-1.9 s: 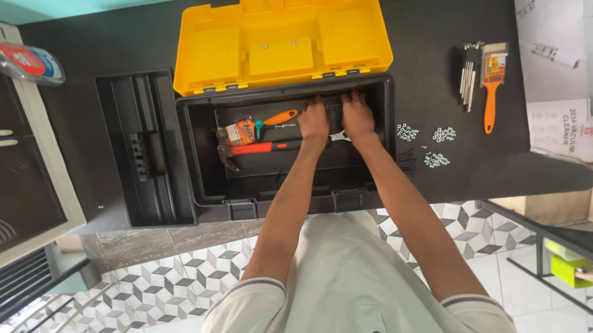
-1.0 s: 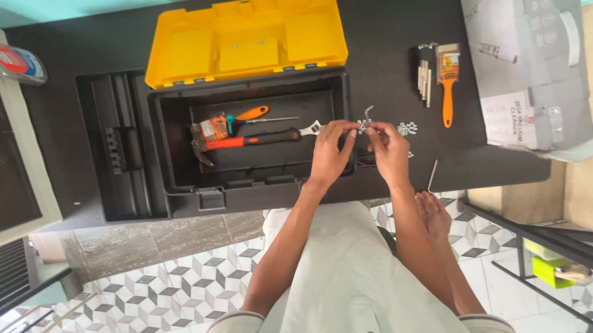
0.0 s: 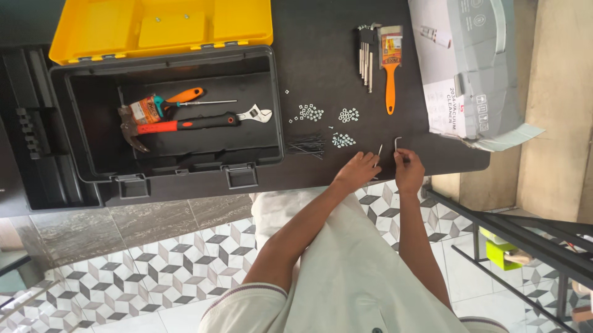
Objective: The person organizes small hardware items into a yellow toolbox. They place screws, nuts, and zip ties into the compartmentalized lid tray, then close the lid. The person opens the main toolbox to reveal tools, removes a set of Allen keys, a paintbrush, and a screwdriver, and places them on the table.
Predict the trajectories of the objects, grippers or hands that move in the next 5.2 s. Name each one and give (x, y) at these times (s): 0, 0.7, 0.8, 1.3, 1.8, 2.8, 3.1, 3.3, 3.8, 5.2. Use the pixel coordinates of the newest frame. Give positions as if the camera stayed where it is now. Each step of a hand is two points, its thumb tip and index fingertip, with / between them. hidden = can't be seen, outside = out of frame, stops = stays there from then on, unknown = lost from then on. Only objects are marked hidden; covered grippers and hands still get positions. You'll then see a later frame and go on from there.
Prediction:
long silver Allen key: (377, 160) (370, 169) (352, 174) (109, 180) (18, 196) (28, 215) (109, 195) (171, 174) (317, 112) (344, 63)
left hand: (371, 174)/(374, 168) (373, 169)/(370, 162) (354, 162)/(353, 157) (111, 165)/(109, 146) (30, 204)/(42, 195) (16, 215)/(43, 203) (96, 189)/(99, 167) (159, 179)/(160, 152) (305, 101)/(309, 92) (345, 50)/(341, 48)
right hand: (396, 153)/(399, 151) (384, 146)/(382, 141) (366, 143)/(361, 138) (160, 176)/(157, 168) (57, 175)/(57, 166) (84, 198)/(81, 192) (164, 186)/(163, 180) (220, 175)/(221, 168) (333, 126)/(337, 122) (343, 80)/(348, 82)

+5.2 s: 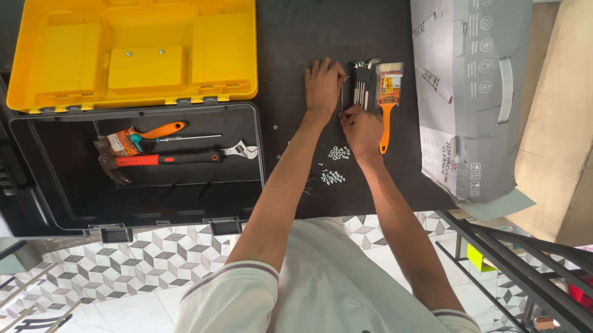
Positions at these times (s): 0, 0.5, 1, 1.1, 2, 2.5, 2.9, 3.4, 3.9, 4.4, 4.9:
teal and black T-handle screwdriver: (159, 140) (159, 140) (159, 140) (159, 140) (183, 131) (166, 135) (138, 175) (129, 211) (125, 243) (163, 239) (214, 274)
left hand: (345, 78)/(341, 76) (349, 91)/(344, 79) (255, 213)/(252, 201) (232, 214)/(229, 203) (166, 139)/(153, 124) (143, 133)/(153, 131) (90, 172)/(117, 164) (60, 200)/(95, 200) (68, 237)/(88, 230) (101, 237)/(133, 211) (151, 295)/(190, 264)
right hand: (341, 114)/(346, 117) (343, 129)/(347, 123) (275, 193)/(273, 189) (253, 200)/(249, 197) (199, 142)/(198, 131) (185, 146)/(186, 139) (183, 187)/(181, 178) (179, 227)/(175, 219) (173, 263)/(166, 258) (206, 265)/(201, 253) (254, 292)/(240, 282)

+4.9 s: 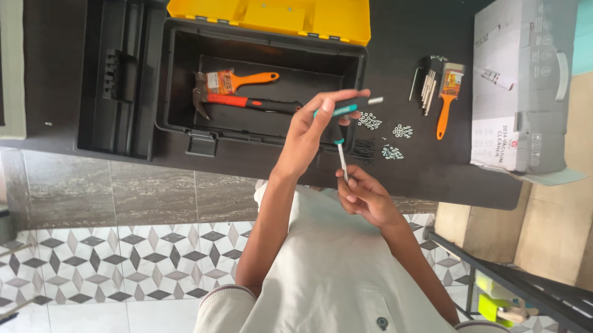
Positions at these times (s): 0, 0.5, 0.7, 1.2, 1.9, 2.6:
teal and black T-handle screwdriver: (338, 141) (362, 137) (362, 140) (349, 142) (398, 94) (400, 47)
left hand: (328, 102)/(353, 94) (362, 123)/(359, 87) (360, 126)/(353, 93) (347, 127)/(337, 102) (399, 78)/(403, 54) (392, 42)/(389, 32)
right hand: (352, 182)/(338, 176) (377, 177)/(357, 156) (381, 176)/(360, 161) (358, 188)/(347, 171) (383, 147)/(385, 131) (396, 91)/(398, 81)

